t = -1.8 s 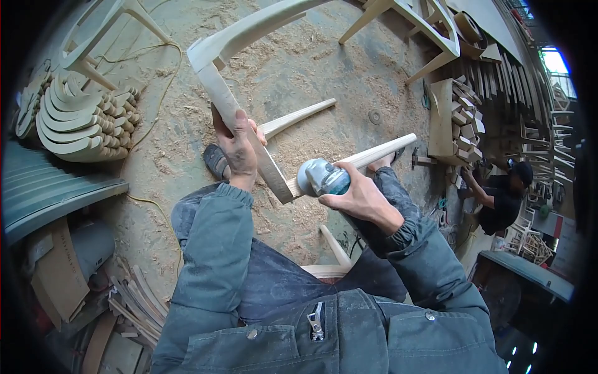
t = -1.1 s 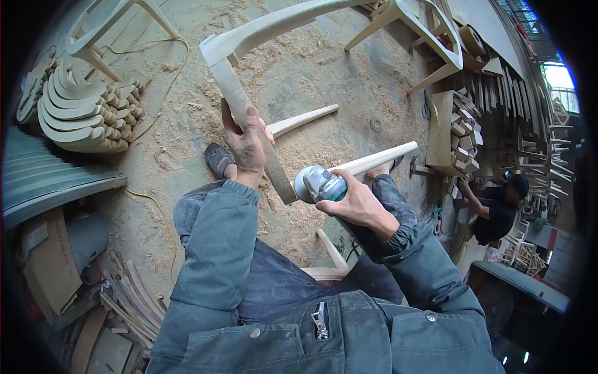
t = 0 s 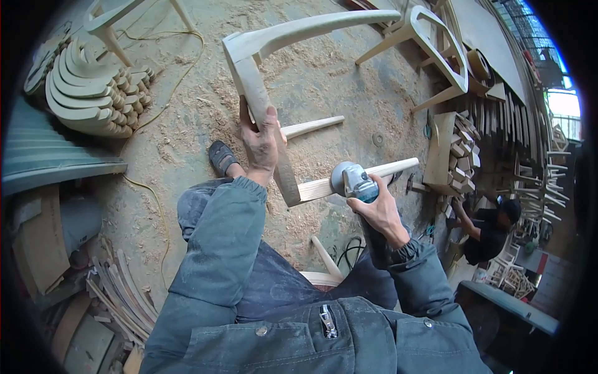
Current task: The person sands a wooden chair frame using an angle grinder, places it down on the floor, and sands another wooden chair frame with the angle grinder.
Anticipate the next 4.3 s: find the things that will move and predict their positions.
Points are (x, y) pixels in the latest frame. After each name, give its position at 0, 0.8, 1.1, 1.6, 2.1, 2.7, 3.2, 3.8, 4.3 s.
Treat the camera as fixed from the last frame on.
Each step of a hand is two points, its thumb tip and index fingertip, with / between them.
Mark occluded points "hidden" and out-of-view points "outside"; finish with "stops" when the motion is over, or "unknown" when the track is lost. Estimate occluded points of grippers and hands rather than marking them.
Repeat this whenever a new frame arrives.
angle grinder: (360, 187) (337, 198) (342, 194) (348, 198) (336, 198) (348, 197) (362, 197) (365, 189) (368, 187)
left hand: (273, 108)/(248, 93) (275, 111)/(252, 97) (272, 111)/(249, 100) (268, 97)/(250, 88) (264, 97)/(254, 90) (267, 95)/(254, 87) stops
right hand: (350, 203)/(369, 175) (334, 215)/(348, 184) (336, 211)/(351, 181) (339, 216)/(357, 183) (328, 216)/(344, 184) (340, 215)/(358, 183) (350, 213)/(368, 185) (351, 204)/(370, 177) (357, 202)/(374, 174)

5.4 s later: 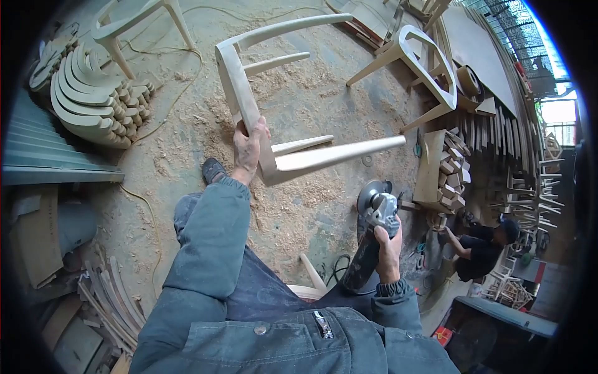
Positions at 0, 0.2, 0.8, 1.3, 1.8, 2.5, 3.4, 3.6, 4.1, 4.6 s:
wooden chair frame: (248, 108) (245, 87) (242, 108) (245, 126) (245, 126) (248, 130) (244, 105) (245, 105) (254, 149) (265, 180)
angle grinder: (379, 223) (373, 232) (365, 212) (340, 199) (341, 193) (354, 187) (381, 210) (379, 236) (390, 253) (397, 261)
left hand: (260, 115)/(260, 117) (256, 98)/(259, 105) (255, 118)/(258, 120) (262, 143)/(262, 141) (262, 141)/(262, 139) (263, 149)/(262, 143) (254, 115)/(256, 113) (251, 118)/(255, 119) (246, 155)/(271, 166) (260, 156)/(266, 169)
right hand: (376, 229)/(387, 211) (370, 239)/(381, 221) (358, 220)/(373, 195) (331, 216)/(348, 183) (334, 211)/(350, 177) (351, 202)/(367, 174) (385, 211)/(391, 197) (394, 234)/(383, 222) (408, 249)/(385, 242) (419, 255)/(396, 245)

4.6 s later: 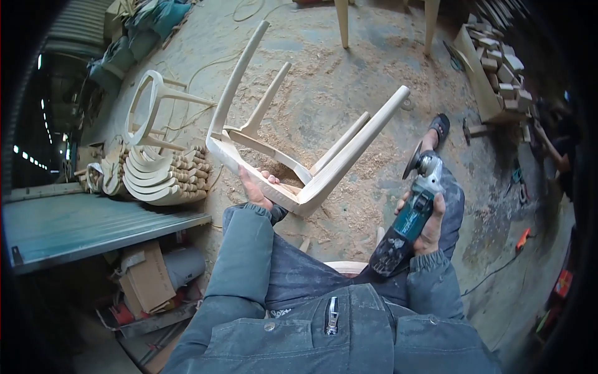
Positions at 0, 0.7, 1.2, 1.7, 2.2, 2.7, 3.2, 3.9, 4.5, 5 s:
wooden chair frame: (257, 180) (237, 143) (241, 158) (268, 187) (273, 182) (262, 173) (253, 169) stops
angle grinder: (414, 211) (414, 211) (459, 212) (500, 178) (359, 102) (276, 100) (265, 122) (260, 122) stops
left hand: (237, 166)/(258, 170) (222, 139)/(247, 139) (234, 162)/(263, 165) (260, 190)/(284, 192) (253, 164)/(269, 164) (241, 144)/(249, 144) (235, 138)/(245, 139) (235, 137)/(243, 140) stops
right hand: (443, 194)/(410, 190) (442, 191)/(412, 188) (488, 199)/(462, 183) (520, 163)/(515, 126) (346, 137)/(360, 61) (269, 114)/(279, 85) (272, 136)/(263, 110) (270, 131)/(257, 112) stops

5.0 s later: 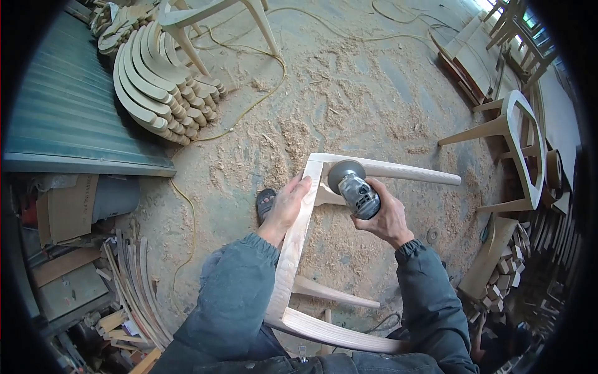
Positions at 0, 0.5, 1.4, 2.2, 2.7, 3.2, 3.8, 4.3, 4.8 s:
angle grinder: (357, 194) (353, 194) (355, 191) (361, 193) (353, 187) (365, 193) (370, 190) (370, 185) (365, 186)
right hand: (356, 218)/(368, 180) (352, 220)/(364, 180) (352, 214)/(367, 176) (355, 215)/(372, 181) (348, 210)/(365, 172) (356, 214)/(378, 179) (359, 210)/(380, 177) (360, 206)/(382, 173) (357, 208)/(377, 173)

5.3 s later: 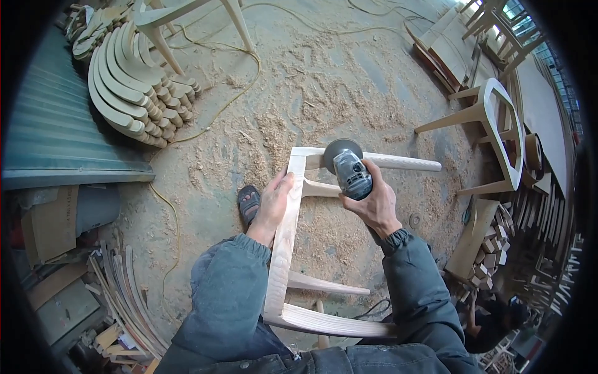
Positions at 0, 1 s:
angle grinder: (351, 175) (336, 187)
right hand: (343, 197)/(363, 162) (335, 212)/(347, 174)

